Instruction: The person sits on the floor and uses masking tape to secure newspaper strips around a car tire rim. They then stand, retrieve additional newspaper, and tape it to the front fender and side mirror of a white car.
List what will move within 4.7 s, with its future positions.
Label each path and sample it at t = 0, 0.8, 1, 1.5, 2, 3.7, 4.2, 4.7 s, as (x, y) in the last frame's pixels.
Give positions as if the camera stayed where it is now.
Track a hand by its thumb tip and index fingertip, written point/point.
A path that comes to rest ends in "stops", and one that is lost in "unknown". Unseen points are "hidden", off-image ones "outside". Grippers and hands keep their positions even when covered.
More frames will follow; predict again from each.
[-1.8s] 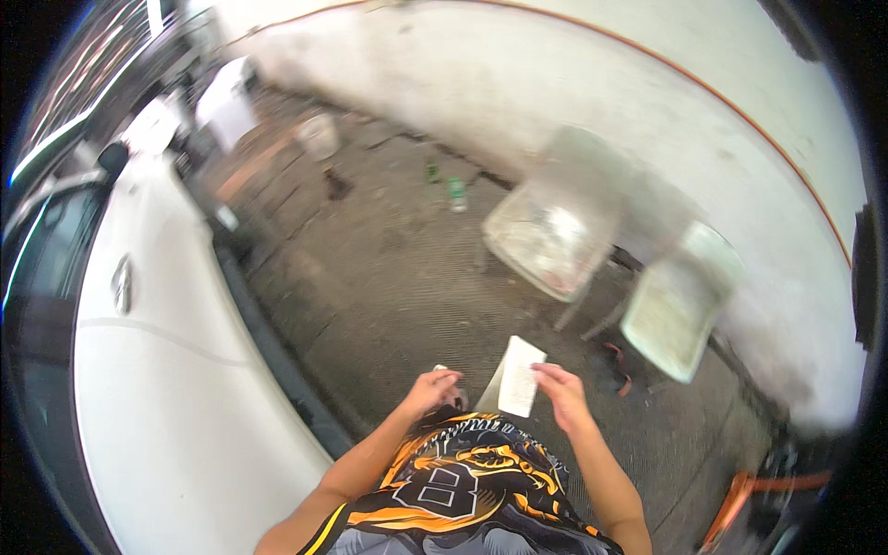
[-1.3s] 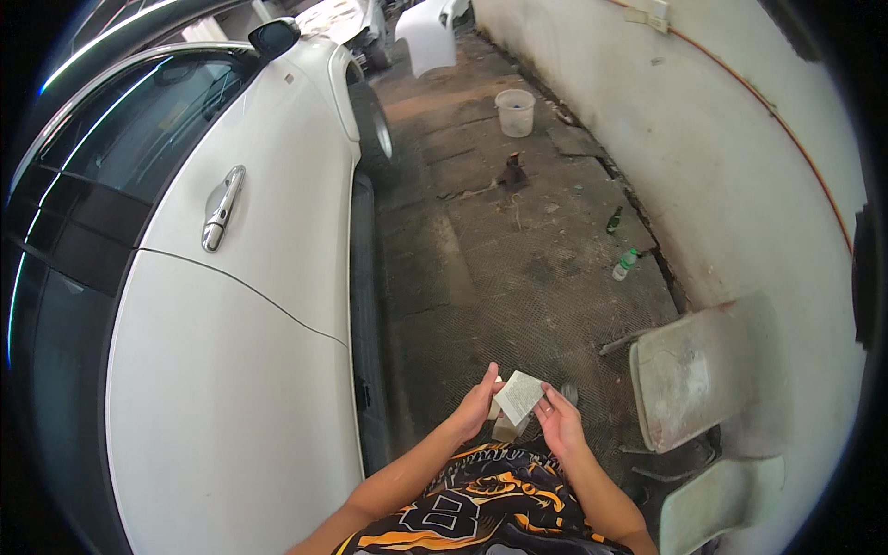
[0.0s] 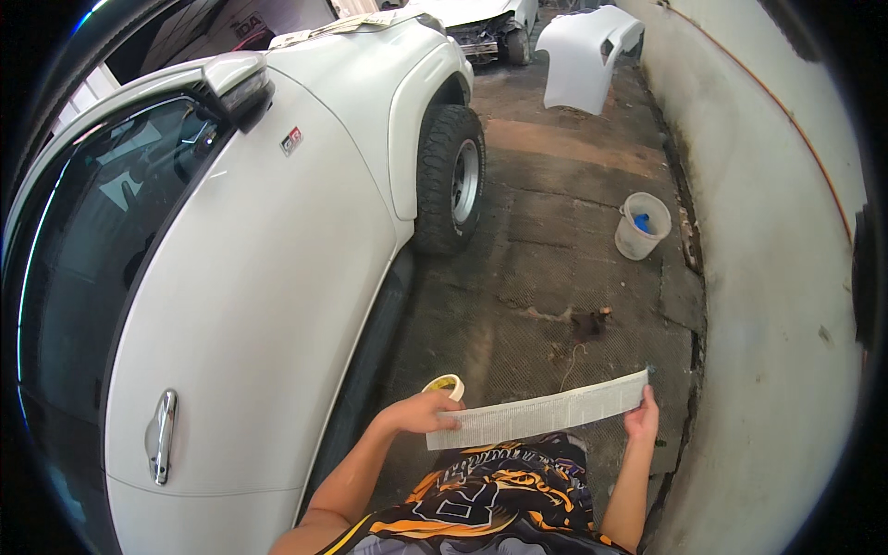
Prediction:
masking tape roll: (444, 390) (465, 166) (468, 159) (443, 160) (442, 137) (473, 104) (468, 104) (472, 126)
long newspaper strip: (541, 413) (542, 183) (516, 164) (486, 160) (460, 86) (504, 99) (497, 94) (495, 105)
left hand: (455, 429)/(461, 422) (481, 181)/(442, 151) (485, 174)/(453, 144) (471, 163)/(439, 141) (452, 134)/(419, 136) (494, 107)/(465, 95) (487, 104)/(454, 97) (478, 116)/(471, 119)
right hand: (647, 388)/(642, 382) (545, 140)/(536, 146) (497, 155)/(489, 145) (466, 151)/(461, 148) (444, 73)/(437, 74) (486, 103)/(482, 100) (482, 99)/(475, 93) (475, 106)/(473, 106)

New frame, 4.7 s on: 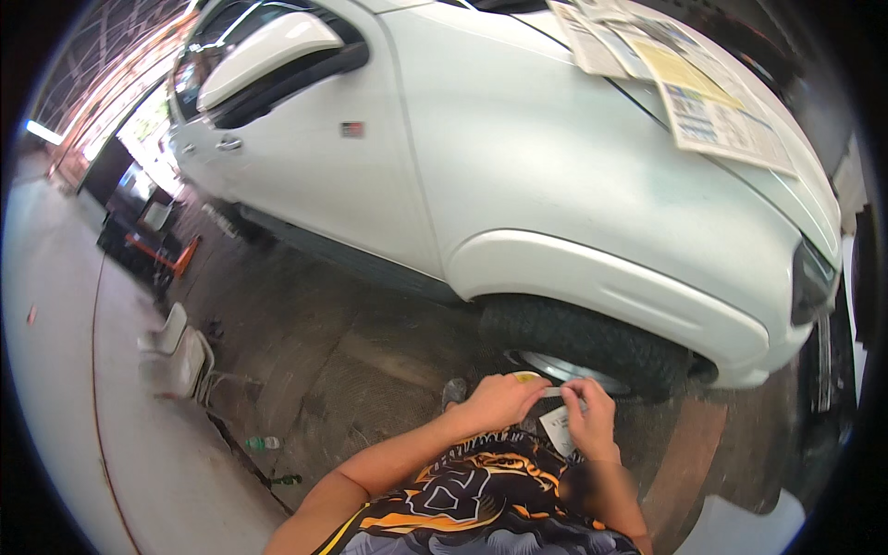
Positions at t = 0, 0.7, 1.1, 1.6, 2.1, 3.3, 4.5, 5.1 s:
masking tape roll: (524, 380) (434, 347) (351, 286) (279, 224) (213, 113) (247, 150) (242, 156) (241, 157)
long newspaper strip: (559, 430) (512, 384) (407, 311) (312, 243) (250, 182) (279, 154) (283, 151) (286, 149)
left hand: (543, 394)/(550, 381) (460, 356)/(439, 325) (376, 294)/(353, 266) (298, 219)/(280, 203) (230, 109)/(211, 105) (236, 137)/(240, 124) (227, 140)/(248, 124) (228, 142)/(246, 124)
right hand: (565, 391)/(567, 389) (529, 311)/(529, 304) (407, 211)/(415, 200) (310, 135)/(323, 130) (234, 76)/(230, 66) (230, 76)/(237, 67) (234, 72)/(239, 62) (235, 60)/(237, 52)

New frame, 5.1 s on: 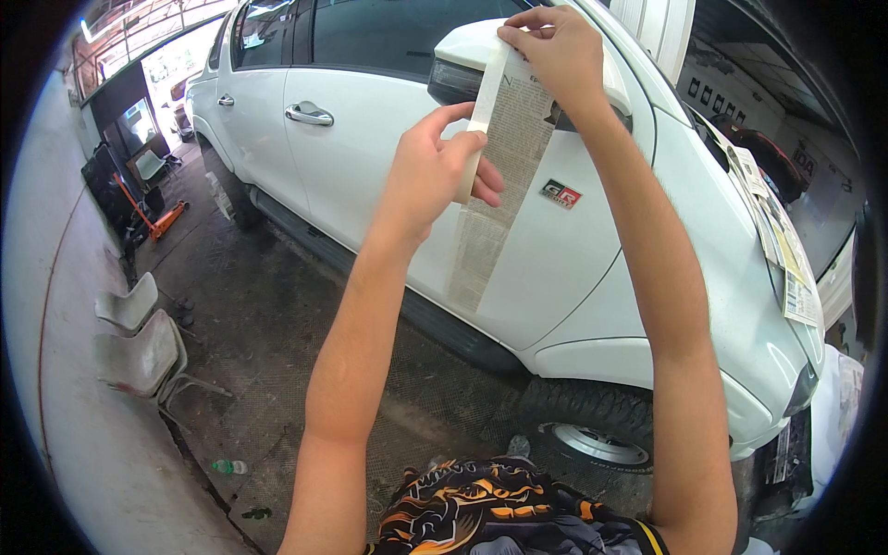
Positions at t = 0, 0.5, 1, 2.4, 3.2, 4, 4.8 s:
masking tape roll: (469, 164) (411, 353) (407, 404) (413, 418) (415, 421) (410, 422) (406, 425)
long newspaper strip: (502, 180) (488, 204) (499, 200) (517, 231) (520, 233) (496, 219) (505, 230)
left hand: (482, 135)/(481, 119) (417, 343)/(409, 313) (410, 402)/(416, 402) (417, 407)/(423, 417) (416, 412)/(423, 419) (413, 413)/(419, 422) (408, 415)/(415, 423)
right hand: (510, 27)/(508, 19) (500, 66)/(501, 30) (505, 235)/(570, 194) (441, 386)/(444, 374) (434, 392)/(439, 377) (534, 222)/(477, 192) (448, 348)/(441, 327)

